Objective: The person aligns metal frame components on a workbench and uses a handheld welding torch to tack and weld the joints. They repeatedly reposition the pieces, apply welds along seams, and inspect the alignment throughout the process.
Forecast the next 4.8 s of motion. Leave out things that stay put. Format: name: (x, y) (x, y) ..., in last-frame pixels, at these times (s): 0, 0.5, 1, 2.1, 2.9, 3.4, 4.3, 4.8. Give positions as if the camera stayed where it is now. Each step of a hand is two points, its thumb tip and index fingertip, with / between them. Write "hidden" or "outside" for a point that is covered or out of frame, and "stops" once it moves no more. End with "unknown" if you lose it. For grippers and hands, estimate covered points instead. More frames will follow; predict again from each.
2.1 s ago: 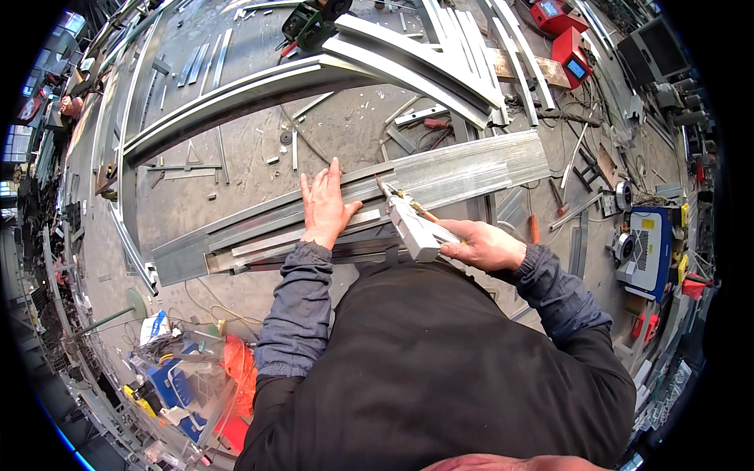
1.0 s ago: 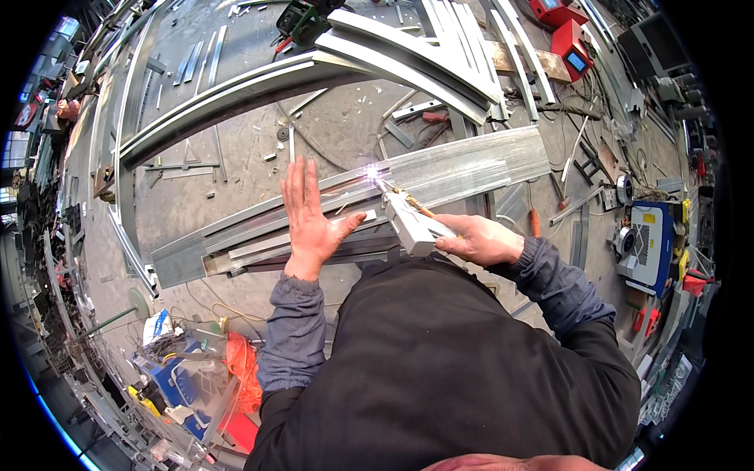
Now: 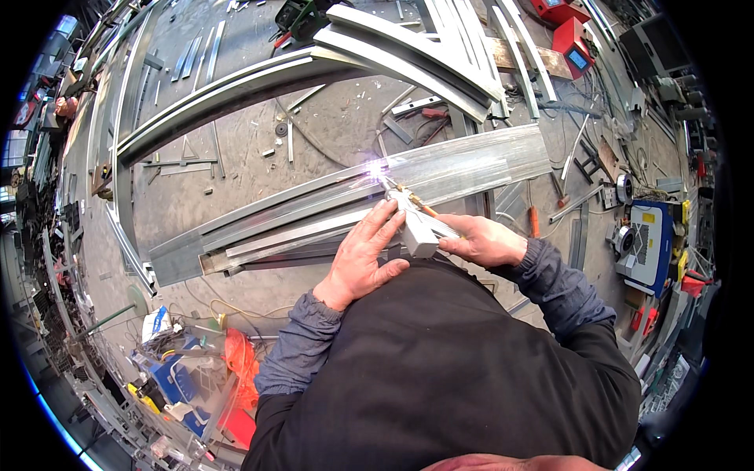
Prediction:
handheld welding torch: (416, 225) (418, 225) (420, 225) (424, 223) (511, 129) (434, 130) (428, 133) (428, 134)
right hand: (440, 243)/(432, 219) (441, 243)/(434, 218) (443, 244)/(436, 220) (446, 242)/(439, 221) (553, 167)/(529, 171) (469, 121)/(472, 145) (451, 120)/(454, 154) (452, 123)/(454, 153)

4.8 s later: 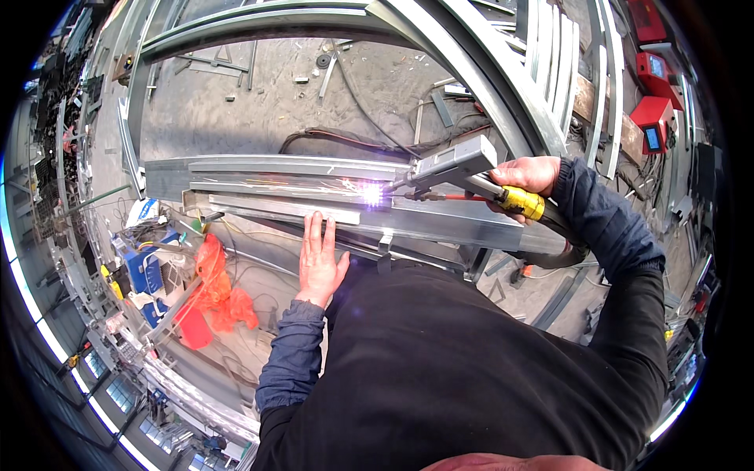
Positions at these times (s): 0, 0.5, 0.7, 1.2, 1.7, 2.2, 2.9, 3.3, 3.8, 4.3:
handheld welding torch: (456, 165) (458, 164) (460, 165) (462, 166) (464, 167) (467, 171) (526, 187) (435, 129) (426, 118) (418, 122)
right hand: (487, 169)/(473, 198) (491, 170)/(474, 196) (490, 171)/(475, 197) (493, 173)/(476, 200) (494, 173)/(476, 199) (496, 178)/(483, 203) (542, 213)/(520, 209) (432, 120)/(431, 138) (445, 125)/(449, 123) (452, 170)/(469, 151)

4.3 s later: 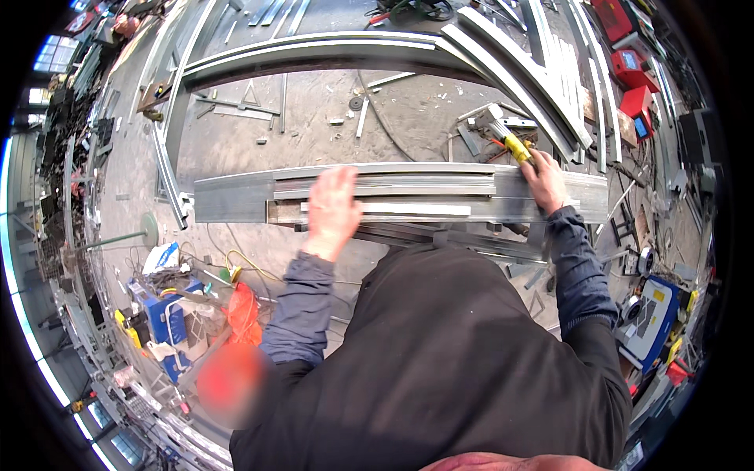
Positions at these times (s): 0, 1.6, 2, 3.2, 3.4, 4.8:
handheld welding torch: (500, 127) (539, 145) stops
metal channel with welded tube: (384, 184) (434, 116) (557, 61) (518, 81) stops
narrow metal bar: (598, 113) (598, 113) (598, 113) (598, 97) (596, 101) (628, 136)
left hand: (354, 203)/(352, 168) (364, 110)/(398, 74) (568, 19)/(592, 30) (571, 55)/(594, 50) (534, 74)/(553, 48) (479, 174)/(474, 139)
right hand: (523, 165)/(530, 150) (493, 155)/(496, 122) (566, 135)/(586, 108) (573, 124)/(583, 125) (568, 124)/(578, 123) (611, 174)/(612, 178)

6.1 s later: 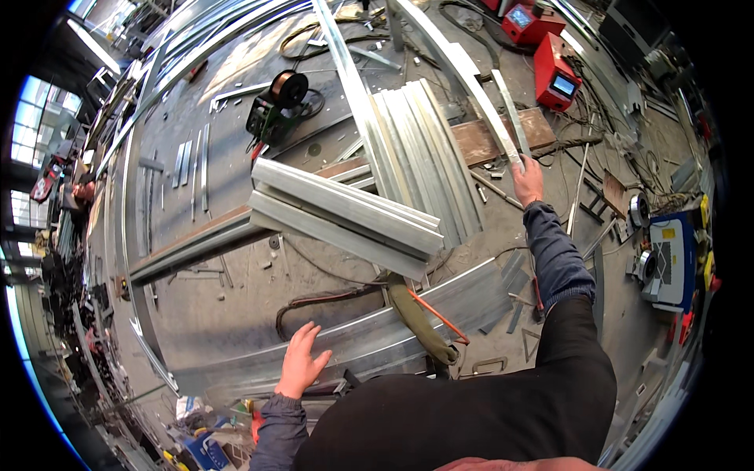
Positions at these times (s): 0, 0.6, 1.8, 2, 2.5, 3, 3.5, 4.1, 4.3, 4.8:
narrow metal bar: (511, 114) (505, 149) hidden hidden hidden hidden hidden hidden hidden hidden
wide metal channel: (351, 193) (335, 192) (263, 384) (263, 382) (267, 373) (267, 372) (266, 374) (266, 370) (264, 371) (265, 376)
left hand: (329, 354)/(318, 328) (330, 378)/(319, 357) (290, 396)/(295, 374) (280, 391)/(288, 375) (275, 383)/(282, 367) (278, 379)/(285, 366) (273, 381)/(278, 370) (271, 380)/(282, 376) (271, 381)/(286, 379) (271, 399)/(269, 400)
right hand: (511, 163)/(518, 155) (368, 216)/(373, 187) (321, 406)/(321, 383) (304, 400)/(307, 380) (292, 378)/(293, 364) (284, 370)/(279, 357) (283, 372)/(276, 360) (286, 376)/(278, 364) (285, 376)/(279, 363) (277, 374)/(277, 355)

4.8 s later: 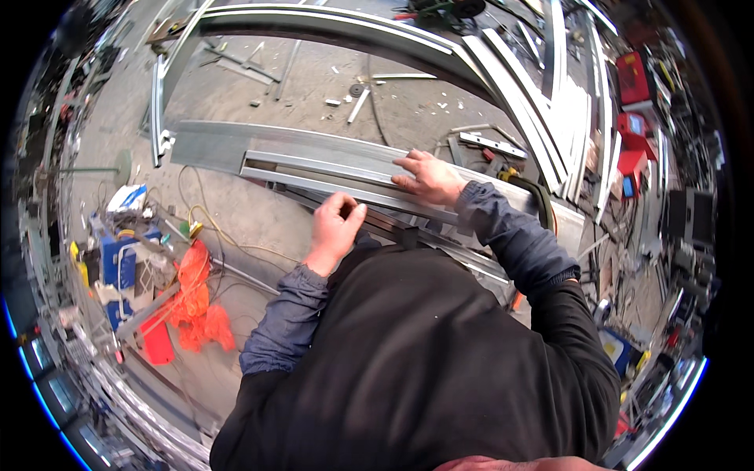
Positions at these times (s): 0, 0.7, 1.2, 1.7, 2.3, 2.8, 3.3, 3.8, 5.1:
square metal tube: (159, 108) (159, 108) (159, 108) (159, 108) (160, 97) (149, 100) (331, 111) (353, 181) (351, 183)
left hand: (362, 207)/(353, 208) (333, 232)/(317, 241) (227, 256)/(232, 263) (166, 146)/(158, 144) (176, 133)/(168, 133) (154, 121)/(159, 120) (220, 170)/(224, 152) (290, 177)/(301, 157) (293, 183)/(302, 159)
right hand: (395, 181)/(397, 164) (509, 202)/(509, 194) (471, 193)/(466, 182) (394, 180)/(391, 168) (358, 189)/(357, 178) (342, 174)/(339, 162) (310, 173)/(275, 120) (387, 205)/(386, 179) (380, 201)/(379, 175)

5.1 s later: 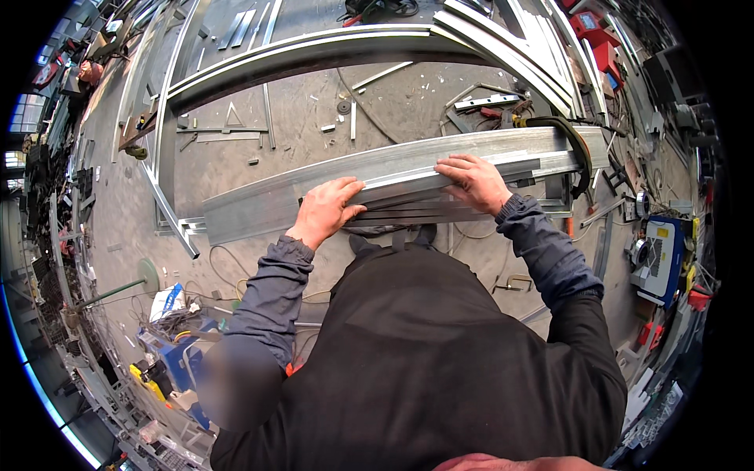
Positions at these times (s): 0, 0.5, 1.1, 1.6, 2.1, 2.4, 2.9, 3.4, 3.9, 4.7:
square metal tube: (422, 185) (419, 183) (419, 182) (412, 177) (402, 174) (399, 174) (400, 176) (419, 174) (425, 185) (416, 184)
left hand: (361, 209)/(360, 184) (363, 208)/(360, 184) (364, 211)/(363, 183) (376, 204)/(365, 174) (384, 195)/(365, 179) (395, 214)/(370, 169) (402, 208)/(387, 167) (396, 191)/(392, 168) (404, 209)/(391, 167) (402, 213)/(389, 169)
right hand: (448, 190)/(438, 167) (446, 190)/(438, 167) (447, 191)/(438, 168) (433, 189)/(430, 161) (435, 184)/(435, 160) (435, 181)/(435, 160) (438, 174)/(438, 161) (521, 160)/(532, 145) (535, 162)/(540, 163) (531, 164)/(535, 162)

